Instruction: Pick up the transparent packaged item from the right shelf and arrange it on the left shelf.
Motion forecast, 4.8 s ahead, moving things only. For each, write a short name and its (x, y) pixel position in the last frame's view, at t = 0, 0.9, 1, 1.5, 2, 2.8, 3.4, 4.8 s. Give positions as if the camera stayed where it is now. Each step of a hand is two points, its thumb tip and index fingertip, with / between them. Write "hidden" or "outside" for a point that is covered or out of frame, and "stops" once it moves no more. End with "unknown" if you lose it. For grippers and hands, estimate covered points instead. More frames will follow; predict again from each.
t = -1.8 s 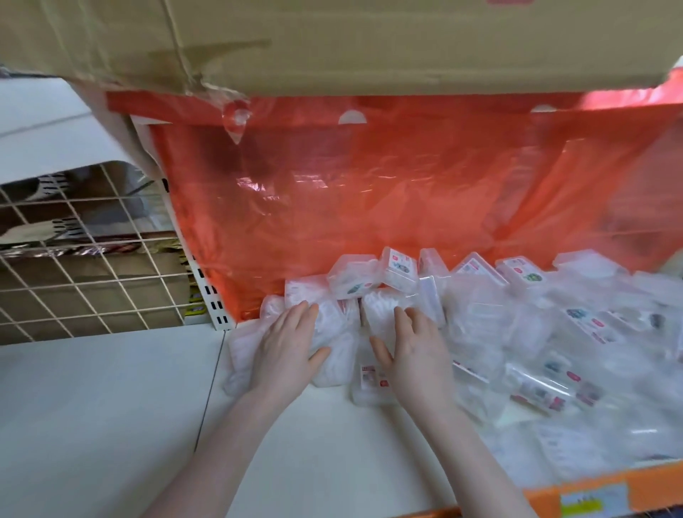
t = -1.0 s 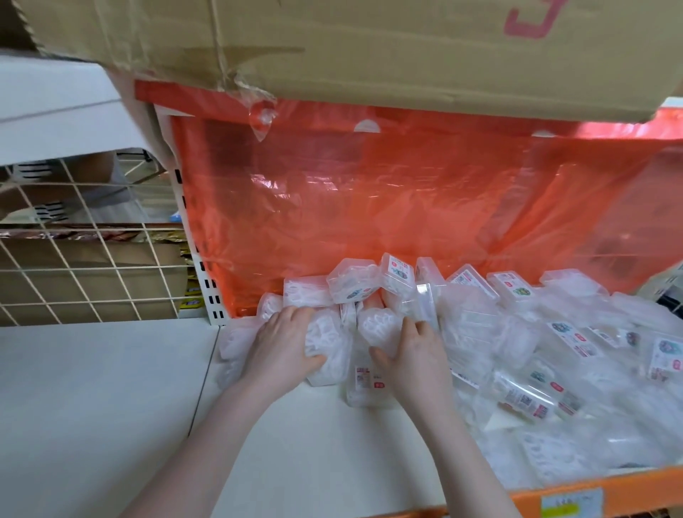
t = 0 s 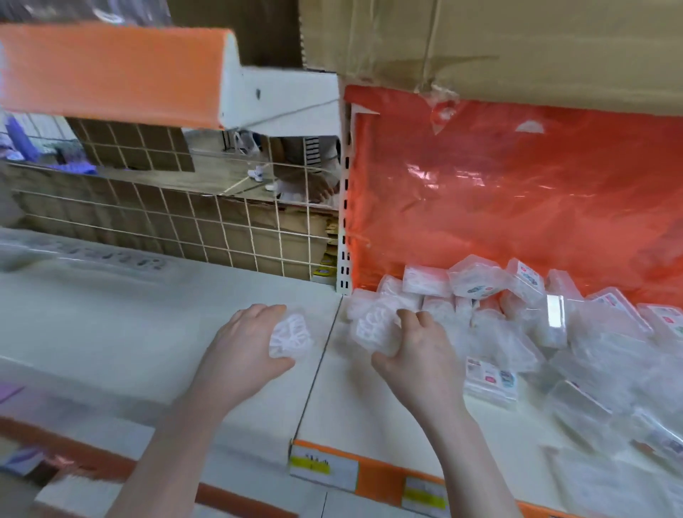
clear plastic box of floss picks: (286, 334) outside outside outside outside outside outside outside
clear plastic box of floss picks: (378, 329) (34, 338) (32, 324) (6, 290) outside outside (6, 291) (9, 259)
left hand: (294, 350)/(288, 296) outside outside outside outside outside outside outside
right hand: (377, 344)/(394, 307) (35, 354)/(64, 318) (34, 338)/(61, 306) (12, 293)/(33, 282) (1, 293)/(8, 280) outside (5, 311)/(45, 276) (26, 271)/(43, 263)

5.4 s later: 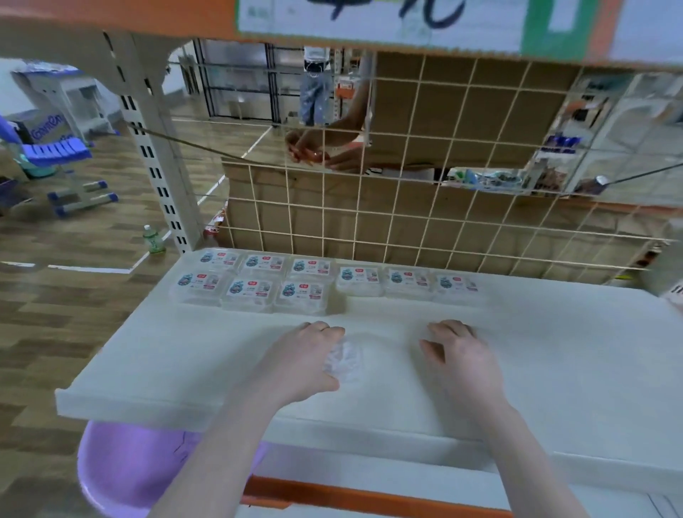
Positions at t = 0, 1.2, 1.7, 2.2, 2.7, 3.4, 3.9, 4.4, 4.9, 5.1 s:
clear plastic box of floss picks: (341, 360) (358, 339) (358, 309) (360, 305) (352, 302) stops
left hand: (337, 374)/(345, 324) (367, 352)/(368, 309) (364, 314)/(371, 294) (360, 309)/(370, 284) (405, 324)/(408, 296) outside outside outside outside outside
right hand: (427, 340)/(430, 332) (436, 346)/(434, 335) (436, 345)/(435, 335) (434, 345)/(432, 336) (543, 400)/(554, 385) outside outside outside outside outside

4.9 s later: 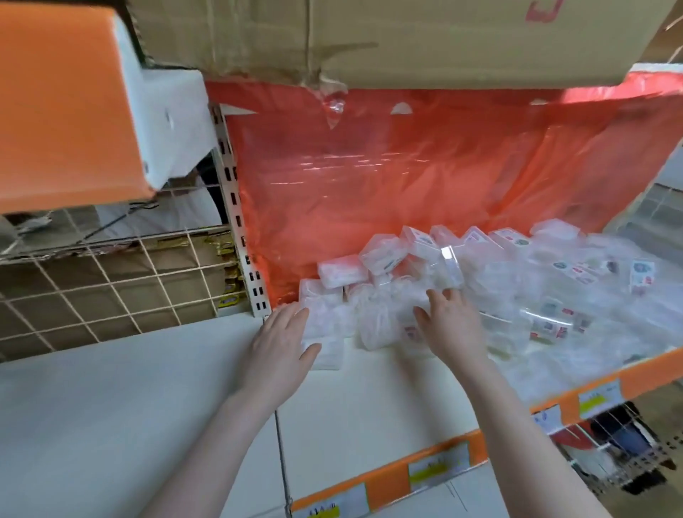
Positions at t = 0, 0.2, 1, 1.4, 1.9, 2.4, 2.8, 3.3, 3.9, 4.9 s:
clear plastic box of floss picks: (315, 318) (315, 318) (317, 320) (321, 327) (267, 404) outside outside outside outside outside
clear plastic box of floss picks: (414, 302) (414, 302) (421, 309) (425, 319) (371, 365) (168, 496) outside outside outside outside
left hand: (319, 333)/(308, 296) (326, 337)/(311, 302) (326, 325)/(309, 292) (334, 334)/(310, 304) (288, 409)/(248, 367) outside outside outside outside outside
right hand: (419, 305)/(430, 298) (418, 304)/(425, 300) (419, 319)/(432, 307) (424, 337)/(435, 307) (377, 375)/(369, 335) (189, 501)/(184, 437) outside outside outside outside

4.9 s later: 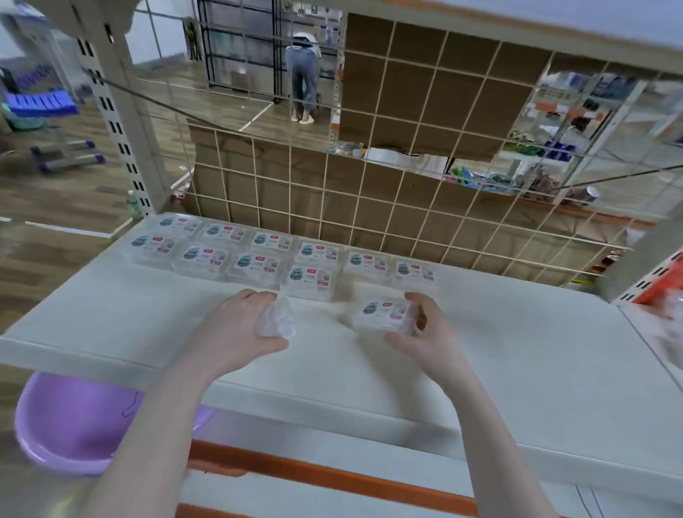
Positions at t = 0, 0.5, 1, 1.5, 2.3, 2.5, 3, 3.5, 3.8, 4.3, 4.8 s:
clear plastic box of floss picks: (274, 320) (283, 326) (281, 326) (301, 327) (417, 363) (421, 361) (412, 345) (416, 339) (417, 345) (418, 350) (431, 354)
clear plastic box of floss picks: (385, 315) (380, 316) (361, 290) stops
left hand: (290, 337)/(277, 288) (297, 345)/(283, 295) (295, 344)/(283, 292) (314, 344)/(307, 290) (425, 378)/(425, 329) (429, 375)/(417, 342) (431, 318)/(436, 315) (431, 350)/(425, 303) (424, 362)/(434, 310) (421, 371)/(435, 317) (428, 375)/(431, 318)
right hand: (385, 334)/(402, 292) (389, 336)/(397, 298) (375, 303)/(372, 277) (389, 306)/(396, 284) (485, 352)/(487, 341) (489, 358)/(488, 345) stops

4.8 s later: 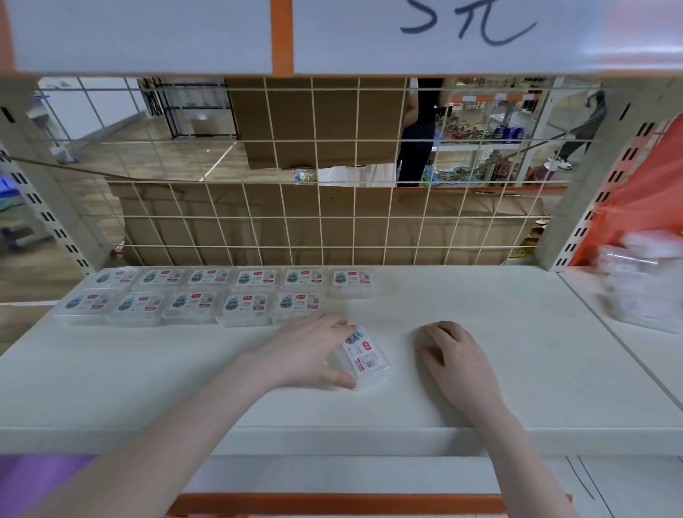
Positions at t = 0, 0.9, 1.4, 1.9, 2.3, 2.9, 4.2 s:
clear plastic box of floss picks: (363, 356) (353, 313) (355, 309) (351, 305) stops
left hand: (361, 377)/(363, 320) (371, 323)/(354, 292) (367, 315)/(349, 287) (366, 314)/(349, 290) (390, 342)/(381, 303) (573, 395)/(553, 345) (676, 325)/(657, 283)
right hand: (428, 350)/(427, 332) (428, 345)/(427, 331) (430, 358)/(434, 356) (438, 357)/(437, 347) (511, 423)/(519, 418) outside outside

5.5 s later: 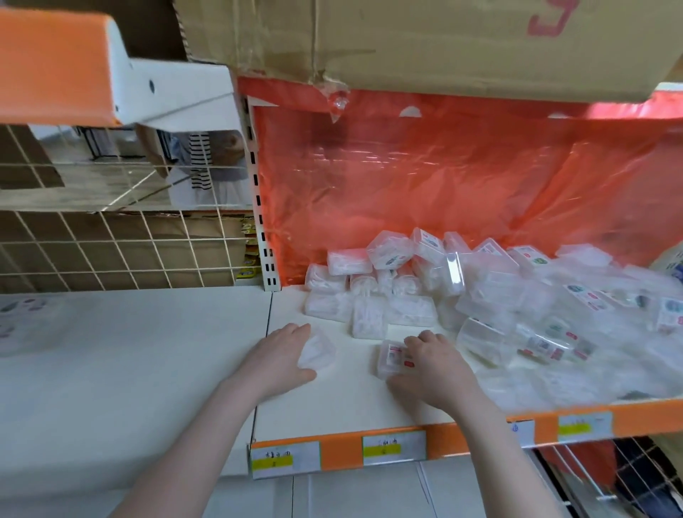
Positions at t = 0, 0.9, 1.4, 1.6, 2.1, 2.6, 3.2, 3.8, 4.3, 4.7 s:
clear plastic box of floss picks: (314, 350) (210, 419) outside outside outside outside outside outside outside outside
clear plastic box of floss picks: (398, 361) (307, 398) (81, 452) outside outside outside outside outside outside outside
left hand: (317, 366)/(312, 320) (199, 448)/(201, 383) outside outside outside outside outside outside outside outside
right hand: (390, 366)/(404, 347) (305, 409)/(316, 381) (62, 476)/(97, 429) outside outside outside outside outside outside outside

